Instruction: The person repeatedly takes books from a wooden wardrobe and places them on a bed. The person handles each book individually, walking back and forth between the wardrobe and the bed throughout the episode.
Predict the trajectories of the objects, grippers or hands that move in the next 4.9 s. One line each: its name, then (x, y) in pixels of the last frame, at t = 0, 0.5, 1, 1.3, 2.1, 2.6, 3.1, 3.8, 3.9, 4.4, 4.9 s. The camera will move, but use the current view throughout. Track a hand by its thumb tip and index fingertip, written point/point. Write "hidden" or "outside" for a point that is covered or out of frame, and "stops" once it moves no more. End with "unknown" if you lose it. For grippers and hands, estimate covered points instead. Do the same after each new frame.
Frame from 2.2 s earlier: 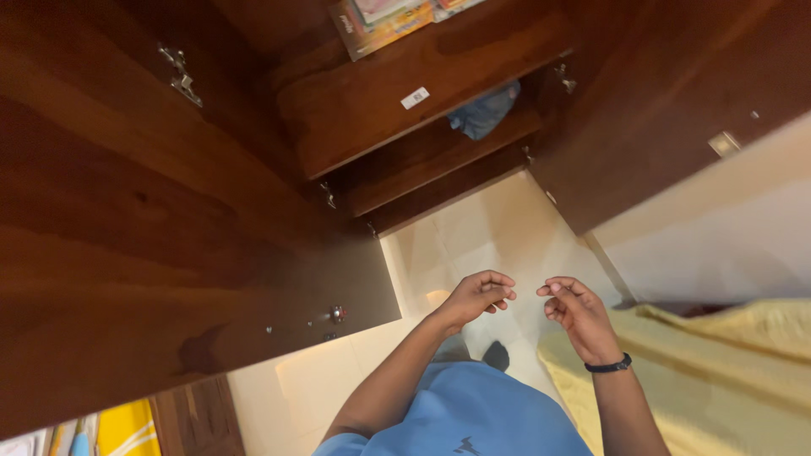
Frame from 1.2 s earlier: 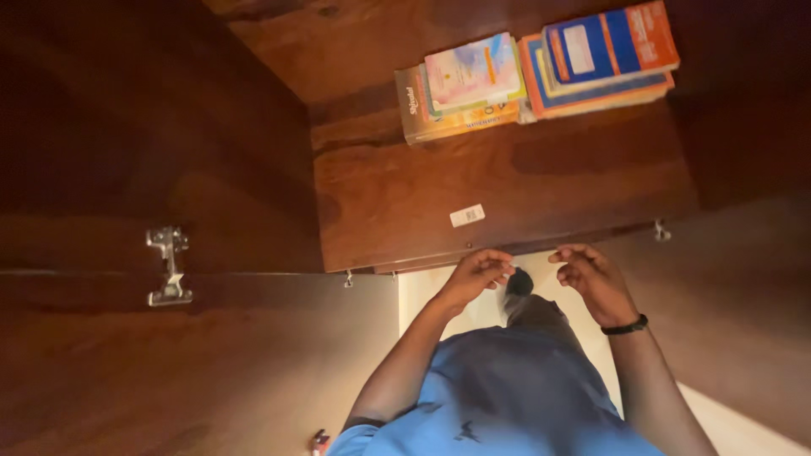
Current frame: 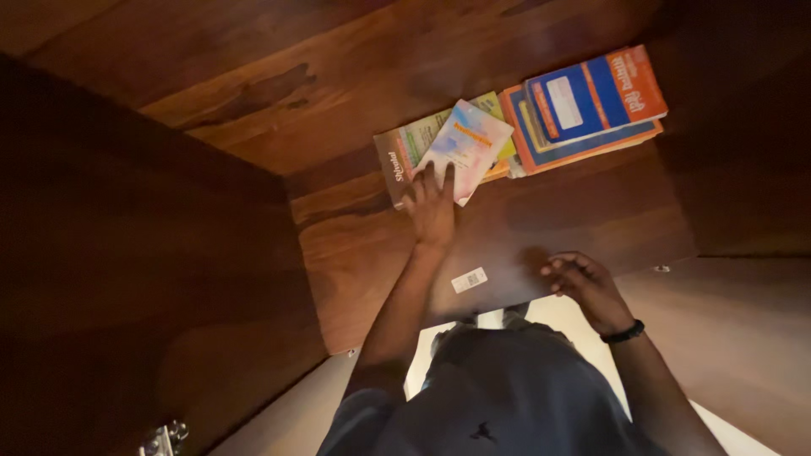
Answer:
pink and blue pastel book: (464, 151) (490, 191) (578, 307) (608, 383) outside outside outside outside outside outside outside
left hand: (445, 194)/(448, 166) (483, 238)/(479, 233) (560, 383)/(567, 356) outside/(555, 439) outside outside outside outside outside outside outside
right hand: (561, 267)/(552, 261) (547, 297)/(538, 291) (624, 347)/(568, 309) (650, 434)/(591, 368) outside outside outside outside outside outside outside

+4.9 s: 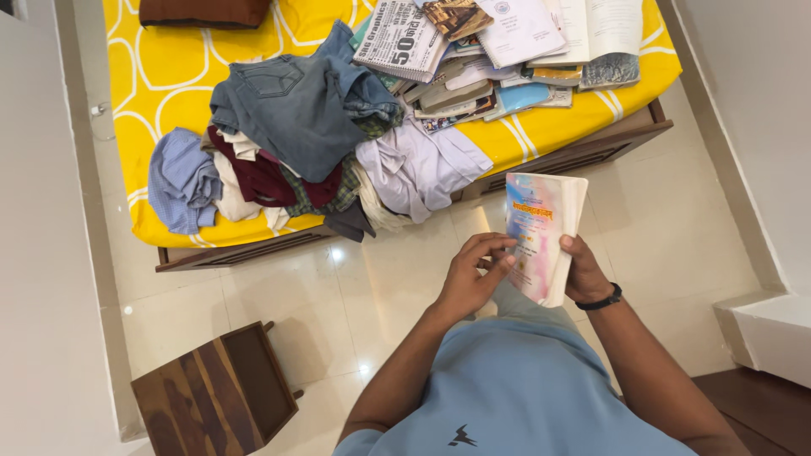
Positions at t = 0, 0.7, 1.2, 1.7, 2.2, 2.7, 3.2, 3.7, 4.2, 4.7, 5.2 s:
pink and blue pastel book: (539, 238) (560, 137) (565, 112) (561, 100) (480, 75) outside (413, 44) (413, 44) (413, 44) hidden hidden
left hand: (511, 262)/(513, 243) (524, 115)/(519, 109) (558, 89)/(546, 93) (555, 103)/(548, 102) (463, 66)/(457, 68) outside (513, 217)/(513, 215) (601, 279)/(605, 279) outside outside outside
right hand: (567, 238)/(526, 222) (585, 110)/(555, 116) (604, 89)/(573, 96) (597, 55)/(572, 63) (514, 53)/(501, 58) (528, 83)/(517, 88) (573, 143)/(564, 145) (618, 352)/(610, 342) outside outside outside

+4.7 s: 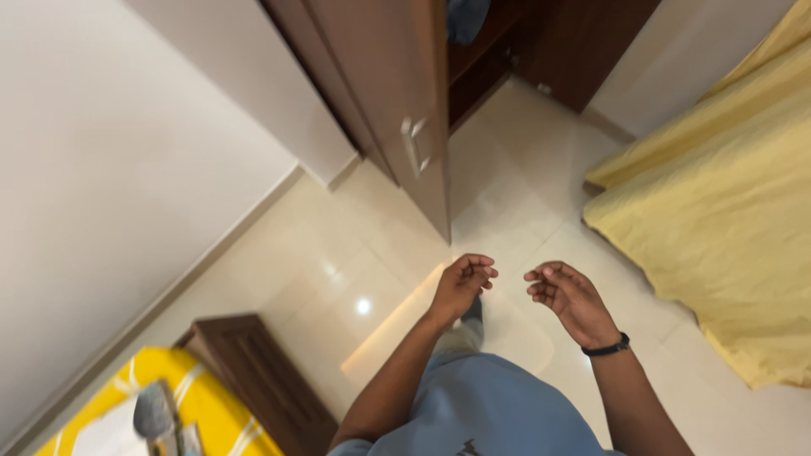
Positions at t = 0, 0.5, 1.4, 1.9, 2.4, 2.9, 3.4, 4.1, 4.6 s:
left hand: (485, 270)/(490, 264) (547, 182)/(551, 178) (558, 44)/(554, 45) outside outside outside outside outside (532, 4)/outside
right hand: (550, 269)/(540, 272) (596, 166)/(587, 169) (601, 14)/(593, 22) outside outside outside outside outside (514, 1)/outside

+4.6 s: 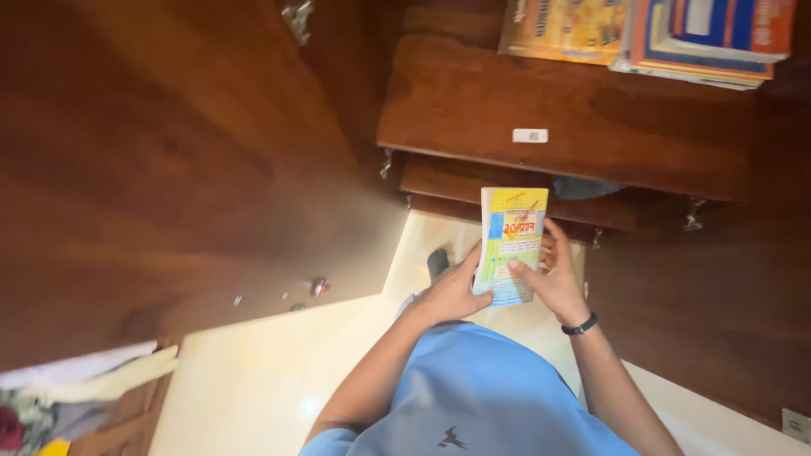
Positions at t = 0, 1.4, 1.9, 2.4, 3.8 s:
yellow-green book with 20 on the cover: (511, 246) (289, 362) (227, 389) (148, 357) (40, 210)
left hand: (491, 298)/(490, 234) outside/(238, 408) outside/(178, 427) (87, 412)/(92, 389) outside
right hand: (514, 266)/(542, 227) (276, 407)/(268, 361) (189, 433)/(194, 403) (79, 404)/(91, 380) outside

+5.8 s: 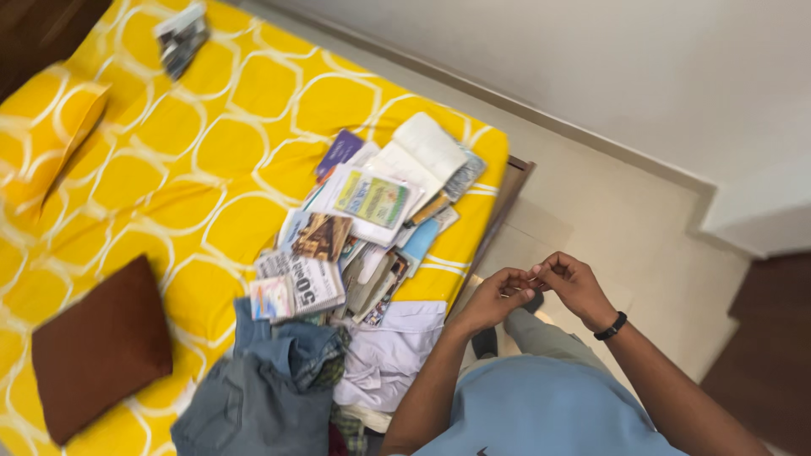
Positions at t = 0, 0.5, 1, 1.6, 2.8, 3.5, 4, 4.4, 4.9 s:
left hand: (531, 295)/(530, 279) (668, 376)/(665, 363) outside outside outside outside outside outside outside
right hand: (542, 270)/(539, 273) (701, 381)/(691, 382) outside outside outside outside outside outside outside

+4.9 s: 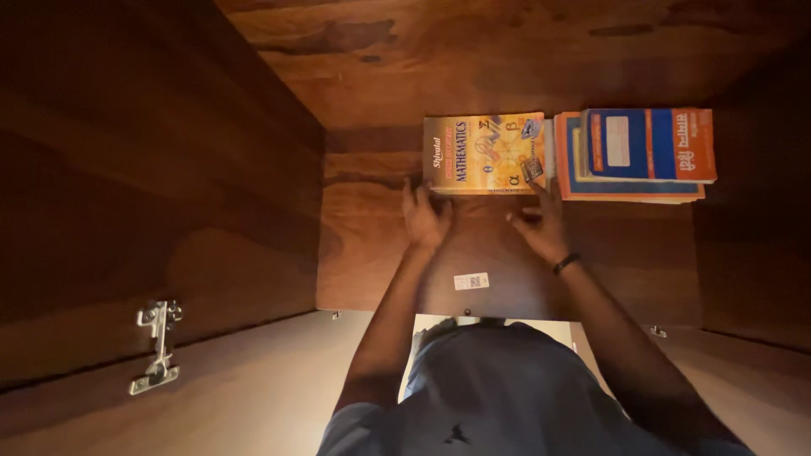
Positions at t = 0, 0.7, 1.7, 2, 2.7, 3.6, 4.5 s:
orange Mathematics textbook: (484, 153) (483, 186) (458, 284) (458, 290) (423, 455) outside outside
left hand: (448, 201)/(427, 178) (448, 236)/(430, 211) (452, 331)/(446, 319) (460, 341)/(449, 324) outside outside outside
right hand: (511, 214)/(531, 180) (517, 250)/(531, 216) (471, 372)/(486, 333) (487, 380)/(481, 366) (455, 445)/(434, 424) outside outside

